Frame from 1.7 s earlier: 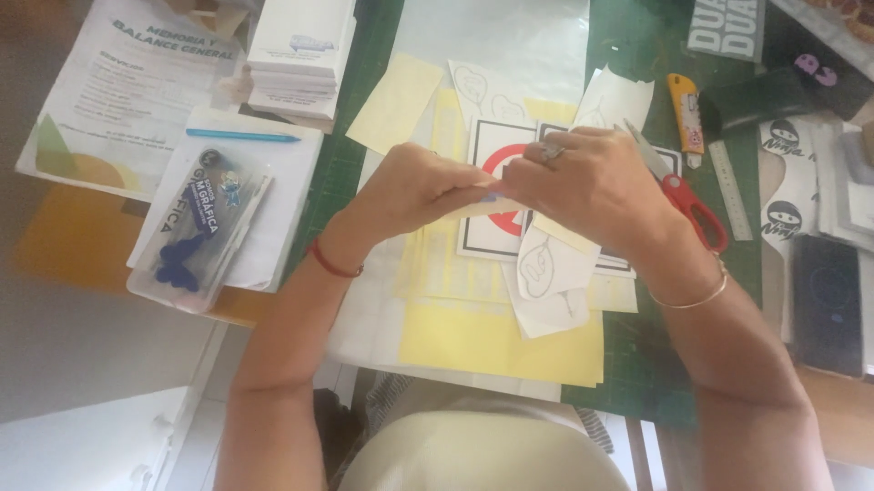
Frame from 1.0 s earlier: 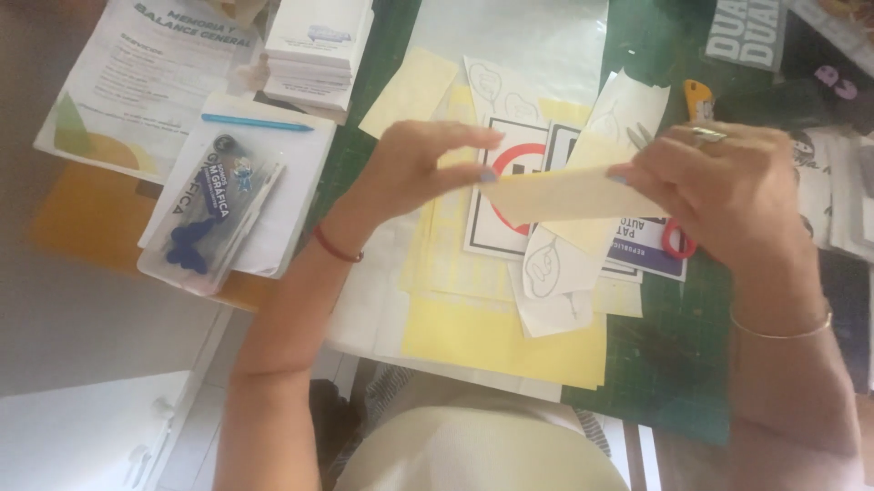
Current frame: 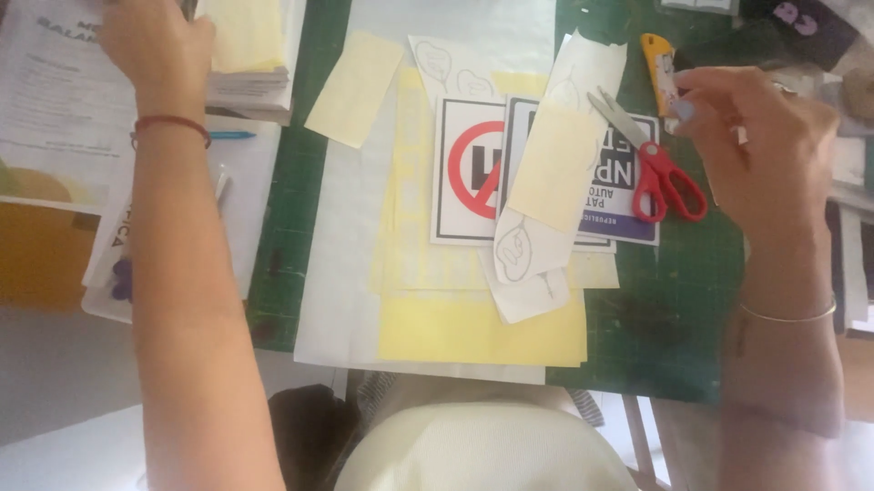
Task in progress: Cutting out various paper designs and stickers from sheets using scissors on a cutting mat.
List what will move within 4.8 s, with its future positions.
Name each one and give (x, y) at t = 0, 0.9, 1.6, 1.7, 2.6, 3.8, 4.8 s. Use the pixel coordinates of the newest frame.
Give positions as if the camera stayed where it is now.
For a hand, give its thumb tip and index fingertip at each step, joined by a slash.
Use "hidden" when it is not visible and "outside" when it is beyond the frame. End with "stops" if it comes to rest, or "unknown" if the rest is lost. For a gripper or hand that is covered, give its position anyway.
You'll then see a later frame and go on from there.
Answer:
pale yellow paper piece with balloon outline: (354, 89) (364, 87) (378, 81) (410, 66) (495, 142) (511, 127) (501, 139)
left hand: (193, 11)/(176, 7) (377, 91)/(328, 78) (354, 64)/(357, 52) (384, 65)/(386, 53) (461, 131)/(461, 131) (478, 158)/(465, 183) (425, 115)/(456, 103)
right hand: (692, 90)/(686, 80) (537, 163)/(563, 104) (549, 120)/(555, 94) (540, 112)/(546, 83) (560, 104)/(542, 107) (561, 106)/(549, 110) (535, 161)/(538, 163)

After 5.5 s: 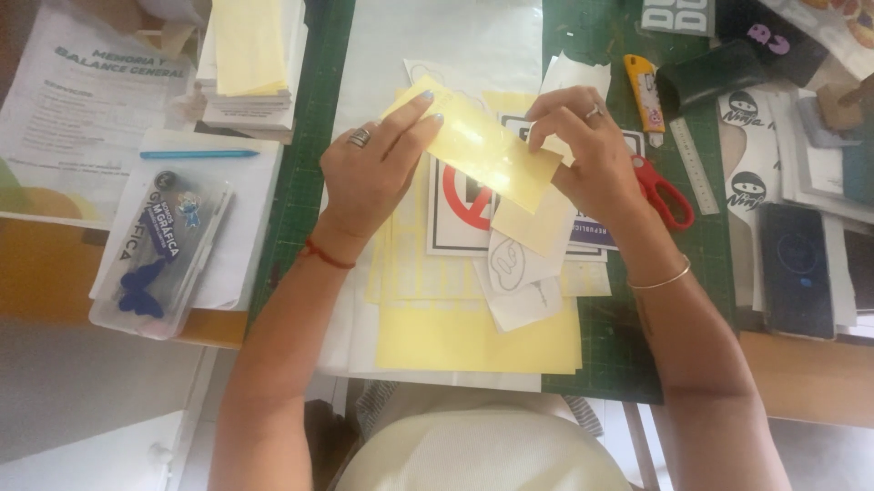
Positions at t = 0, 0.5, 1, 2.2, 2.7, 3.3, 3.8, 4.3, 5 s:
pale yellow paper piece with balloon outline: (478, 145) (478, 140) (470, 122) (458, 146) (455, 147) (482, 163) (493, 180) (493, 169) (491, 191)
pale yellow paper piece: (537, 213) (537, 213) (537, 213) (531, 195) (530, 193) (507, 190) (499, 187) (491, 177) (486, 198)
left hand: (416, 115)/(431, 124) (398, 110)/(415, 129) (450, 143)/(434, 152) (454, 162)/(464, 147) (451, 164)/(456, 142) (483, 166)/(497, 179) (492, 199)/(497, 200) (496, 188)/(501, 185) (485, 200)/(486, 206)
right hand: (545, 144)/(538, 144) (516, 140)/(527, 130) (556, 113)/(563, 83) (542, 154)/(541, 140) (546, 147)/(535, 127) (543, 135)/(525, 125) (536, 123)/(529, 88) (506, 132)/(493, 139) (539, 129)/(525, 133)

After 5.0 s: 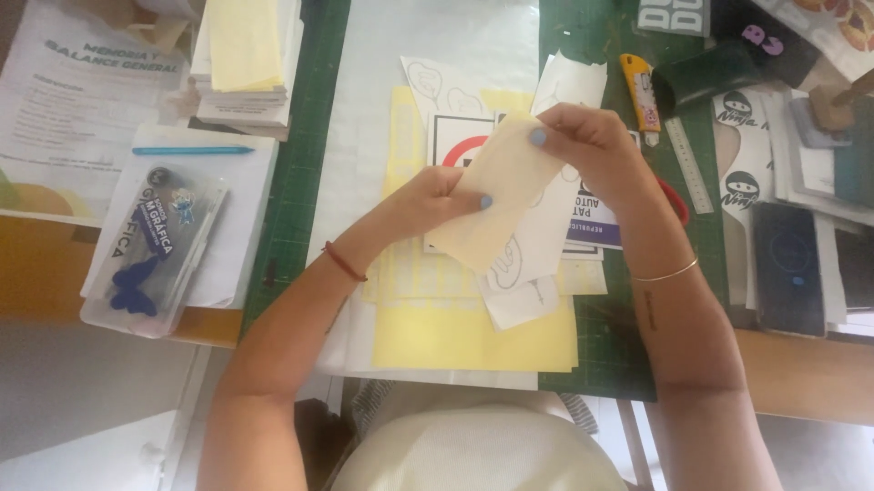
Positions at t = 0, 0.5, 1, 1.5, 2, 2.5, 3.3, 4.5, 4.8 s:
pale yellow paper piece with balloon outline: (494, 188) (360, 84) (458, 180) (470, 226) (474, 214) (477, 222) hidden (489, 161) (477, 148)
pale yellow paper piece: (497, 194) (360, 88) (459, 184) (472, 229) (476, 217) (478, 224) hidden (490, 164) (479, 150)
left hand: (489, 197)/(489, 203) (355, 77)/(363, 54) (454, 183)/(460, 193) (468, 224)/(467, 235) (469, 225)/(469, 230) (491, 219)/(481, 230) (460, 214)/(469, 218) (477, 169)/(469, 189) (481, 147)/(475, 159)
right hand: (543, 126)/(529, 130) (612, 94)/(602, 82) (554, 120)/(532, 107) (499, 154)/(502, 174) (505, 151)/(498, 156) (513, 146)/(517, 150) (513, 228)/(500, 207) (562, 143)/(549, 104) (513, 153)/(504, 140)

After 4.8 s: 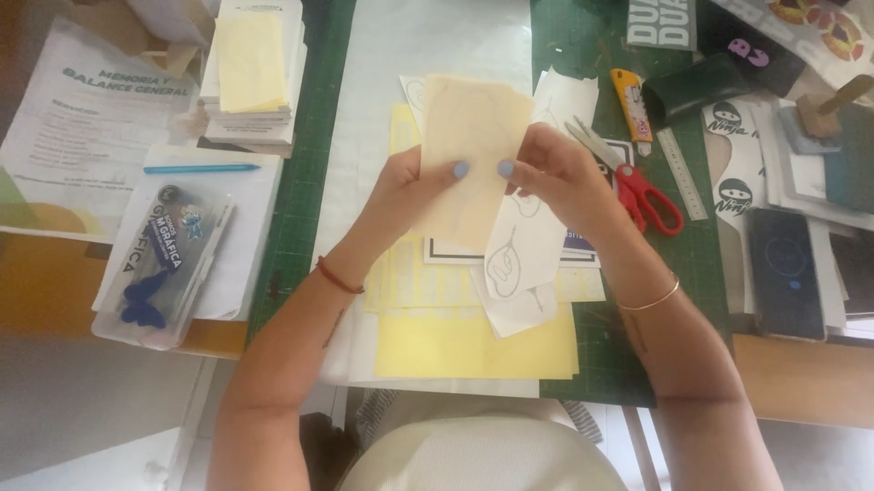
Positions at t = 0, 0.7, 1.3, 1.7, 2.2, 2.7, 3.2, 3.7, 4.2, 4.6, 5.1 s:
pale yellow paper piece with balloon outline: (471, 161) (456, 155) (472, 165) (480, 175) (453, 156) (569, 73) (641, 6) (606, 8) (581, 27) stops
pale yellow paper piece: (474, 164) (532, 144) (498, 169) (482, 175) (455, 156) (569, 73) (641, 6) (606, 8) (581, 27) stops
left hand: (475, 160)/(469, 172) (438, 142)/(455, 165) (451, 157)/(460, 176) (468, 169)/(476, 188) (438, 144)/(455, 161) (394, 144)/(403, 109) (388, 146)/(393, 110) (371, 130)/(378, 108) (337, 106)/(396, 97) (402, 126)/(463, 126) (402, 125)/(460, 128)
right hand: (506, 166)/(498, 153) (549, 130)/(533, 127) (514, 146)/(505, 141) (492, 148)/(497, 143) (469, 175)/(457, 176) (564, 141)/(577, 98) (664, 8)/outside (623, 18)/(640, 7) (496, 67)/(492, 58) (466, 161)/(458, 167) (785, 119)/(796, 145)

